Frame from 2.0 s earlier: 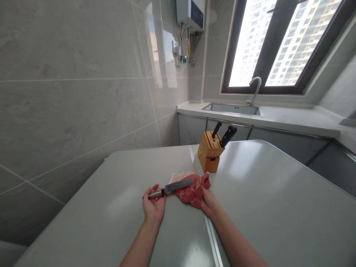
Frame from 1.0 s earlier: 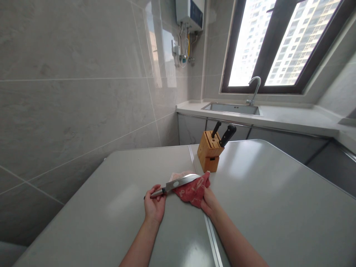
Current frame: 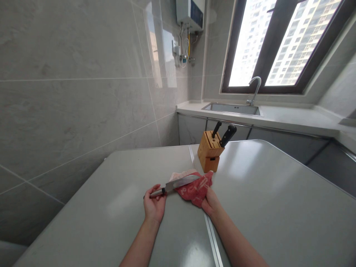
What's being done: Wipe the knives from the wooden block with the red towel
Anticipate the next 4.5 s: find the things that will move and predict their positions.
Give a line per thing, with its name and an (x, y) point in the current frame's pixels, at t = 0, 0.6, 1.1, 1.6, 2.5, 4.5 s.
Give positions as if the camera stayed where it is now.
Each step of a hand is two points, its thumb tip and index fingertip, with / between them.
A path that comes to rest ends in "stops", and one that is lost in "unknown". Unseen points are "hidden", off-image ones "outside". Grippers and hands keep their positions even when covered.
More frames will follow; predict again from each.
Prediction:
steel kitchen knife with black and silver handle: (172, 185) (172, 186) (172, 186) (172, 186) (172, 186) (189, 188)
left hand: (154, 188)/(158, 186) (154, 187)/(158, 186) (155, 188)/(158, 186) (155, 188)/(158, 186) (155, 188)/(158, 186) (178, 191)/(181, 193)

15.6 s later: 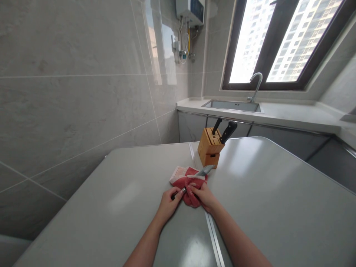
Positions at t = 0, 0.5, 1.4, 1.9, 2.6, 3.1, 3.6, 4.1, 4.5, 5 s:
steel kitchen knife with black and silver handle: (192, 182) (191, 183) (180, 189) (175, 187) (184, 187) (188, 185) (197, 180) (194, 180) (193, 179) (187, 175)
left hand: (183, 191)/(182, 197) (183, 192)/(182, 198) (169, 195)/(167, 202) (163, 194)/(163, 197) (173, 196)/(174, 199) (178, 197)/(179, 198) (187, 194)/(188, 192) (185, 193)/(187, 193) (184, 192)/(186, 193) (181, 189)/(183, 189)
right hand: (189, 186)/(189, 185) (197, 178)/(194, 175) (199, 174)/(193, 170) (202, 173)/(194, 172) (196, 178)/(194, 174) (195, 179)/(193, 175) (191, 182)/(190, 182) (191, 183)/(190, 182) (192, 183)/(191, 181) (194, 181)/(193, 179)

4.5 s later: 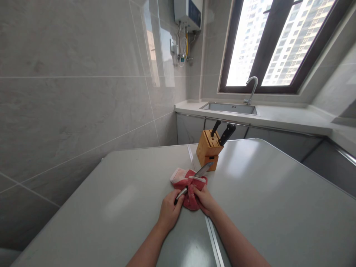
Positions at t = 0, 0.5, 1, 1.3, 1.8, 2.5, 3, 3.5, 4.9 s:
steel kitchen knife with black and silver handle: (192, 182) (187, 177) (195, 184) (196, 184) (195, 181) (195, 181) (194, 181) (193, 183) (192, 179)
left hand: (183, 195)/(186, 196) (180, 192)/(183, 192) (185, 196)/(186, 200) (184, 198)/(186, 200) (185, 197)/(188, 194) (185, 196)/(187, 195) (186, 197)/(186, 201) (184, 198)/(185, 203) (184, 195)/(186, 198)

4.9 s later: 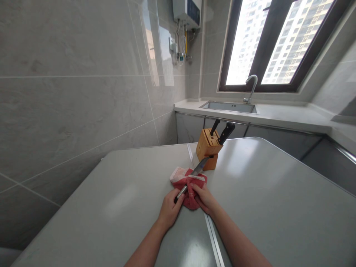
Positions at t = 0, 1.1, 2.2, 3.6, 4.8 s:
steel kitchen knife with black and silver handle: (191, 178) (193, 184) (193, 182) (195, 184) (189, 177)

